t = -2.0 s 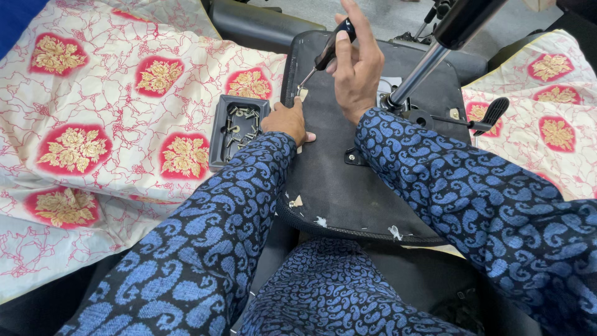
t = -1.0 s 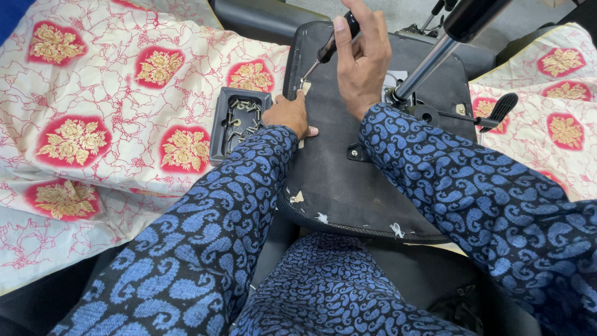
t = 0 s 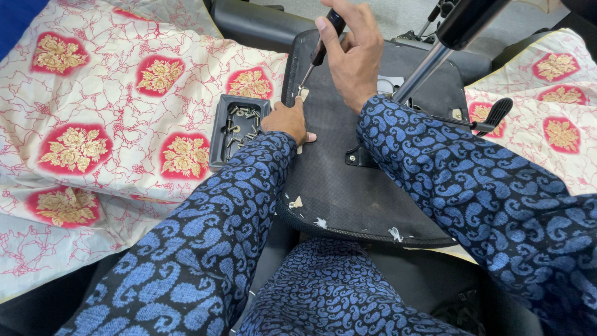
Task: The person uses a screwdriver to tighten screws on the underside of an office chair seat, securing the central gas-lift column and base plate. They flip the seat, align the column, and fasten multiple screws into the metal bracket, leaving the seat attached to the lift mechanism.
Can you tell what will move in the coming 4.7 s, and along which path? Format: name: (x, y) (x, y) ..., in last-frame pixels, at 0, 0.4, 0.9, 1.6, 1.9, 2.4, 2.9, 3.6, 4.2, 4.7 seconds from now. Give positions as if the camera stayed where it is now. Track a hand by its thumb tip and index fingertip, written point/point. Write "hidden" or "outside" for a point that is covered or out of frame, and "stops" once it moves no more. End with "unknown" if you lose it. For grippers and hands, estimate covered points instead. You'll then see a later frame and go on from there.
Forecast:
right hand: (322, 26)/(324, 4) (334, 20)/outside (333, 14)/outside (323, 12)/outside (335, 12)/outside (321, 9)/outside (315, 6)/outside (332, 9)/outside stops

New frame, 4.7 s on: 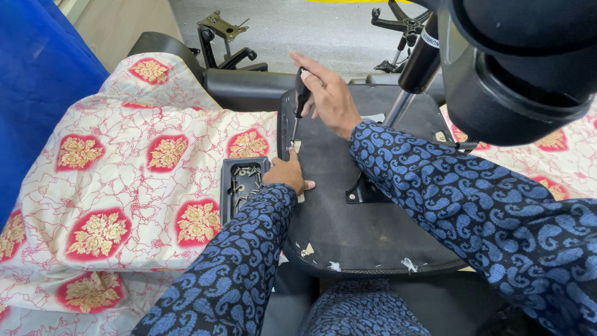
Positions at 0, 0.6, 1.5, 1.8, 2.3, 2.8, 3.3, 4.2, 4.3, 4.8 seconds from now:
right hand: (306, 73)/(292, 54) (312, 75)/(304, 49) (297, 79)/(291, 65) (300, 80)/(288, 64) (289, 87)/(277, 72) (297, 85)/(287, 68) (293, 84)/(285, 68) (304, 86)/(297, 66) (297, 84)/(292, 68) (306, 80)/(298, 57)

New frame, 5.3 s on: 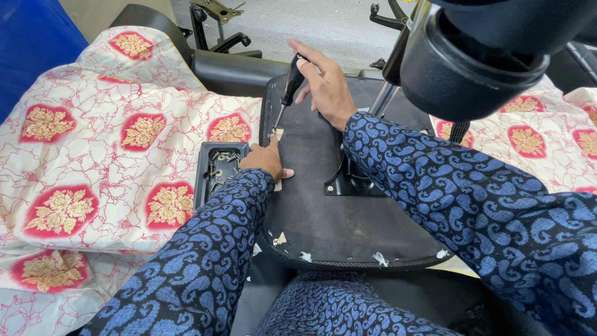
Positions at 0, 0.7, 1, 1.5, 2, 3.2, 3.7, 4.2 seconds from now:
right hand: (302, 62)/(290, 41) (304, 61)/(298, 32) (300, 65)/(296, 50) (302, 68)/(295, 45) (298, 64)/(293, 37) (297, 65)/(289, 44) (298, 64)/(288, 43) (296, 61)/(283, 36)

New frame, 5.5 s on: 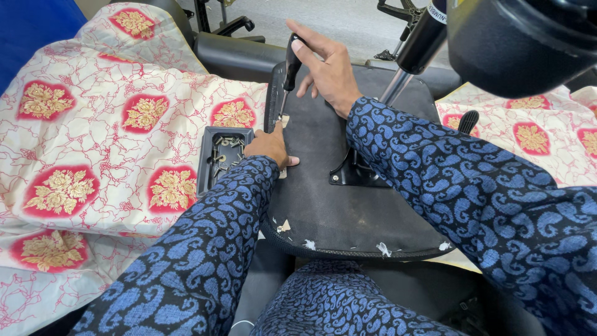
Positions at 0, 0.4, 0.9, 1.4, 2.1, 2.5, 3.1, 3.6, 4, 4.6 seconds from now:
right hand: (298, 47)/(290, 24) (302, 44)/(292, 17) (301, 42)/(295, 19) (298, 40)/(292, 24) (307, 42)/(296, 20) (302, 44)/(297, 23) (294, 42)/(288, 19) (282, 48)/(282, 26) (298, 50)/(291, 26) (299, 45)/(290, 24)

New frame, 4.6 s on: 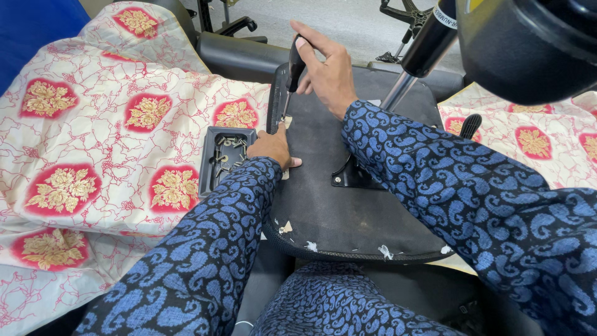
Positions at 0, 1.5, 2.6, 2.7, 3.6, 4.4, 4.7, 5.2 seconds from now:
left hand: (301, 164)/(280, 124) (302, 164)/(280, 123) (301, 163)/(280, 123) (301, 162)/(280, 122) (303, 163)/(280, 121) (301, 163)/(268, 136) (301, 171)/(269, 145) (283, 136)/(290, 144)
right hand: (303, 44)/(294, 23) (301, 46)/(299, 31) (308, 50)/(307, 20) (305, 53)/(303, 29) (308, 41)/(305, 24) (318, 48)/(307, 22) (307, 53)/(303, 30) (302, 50)/(295, 23)

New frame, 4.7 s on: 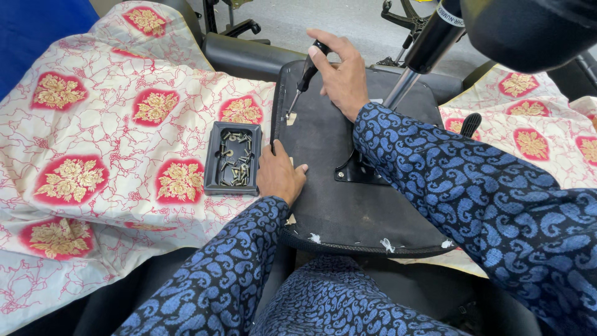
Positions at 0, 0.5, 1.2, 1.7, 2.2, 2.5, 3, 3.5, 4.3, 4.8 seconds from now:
left hand: (304, 167)/(274, 141) (288, 131)/(294, 138) (256, 130)/(281, 152) (277, 130)/(296, 145) (287, 130)/(299, 154) (273, 134)/(293, 168) (264, 136)/(288, 177) (273, 138)/(298, 161) (271, 136)/(294, 165) (288, 141)/(299, 163)
right hand: (314, 52)/(310, 31) (309, 49)/(303, 24) (313, 57)/(306, 34) (306, 61)/(304, 42) (321, 59)/(317, 28) (311, 59)/(308, 39) (313, 57)/(314, 25) (320, 57)/(321, 26) (310, 55)/(307, 34) (310, 49)/(306, 23)

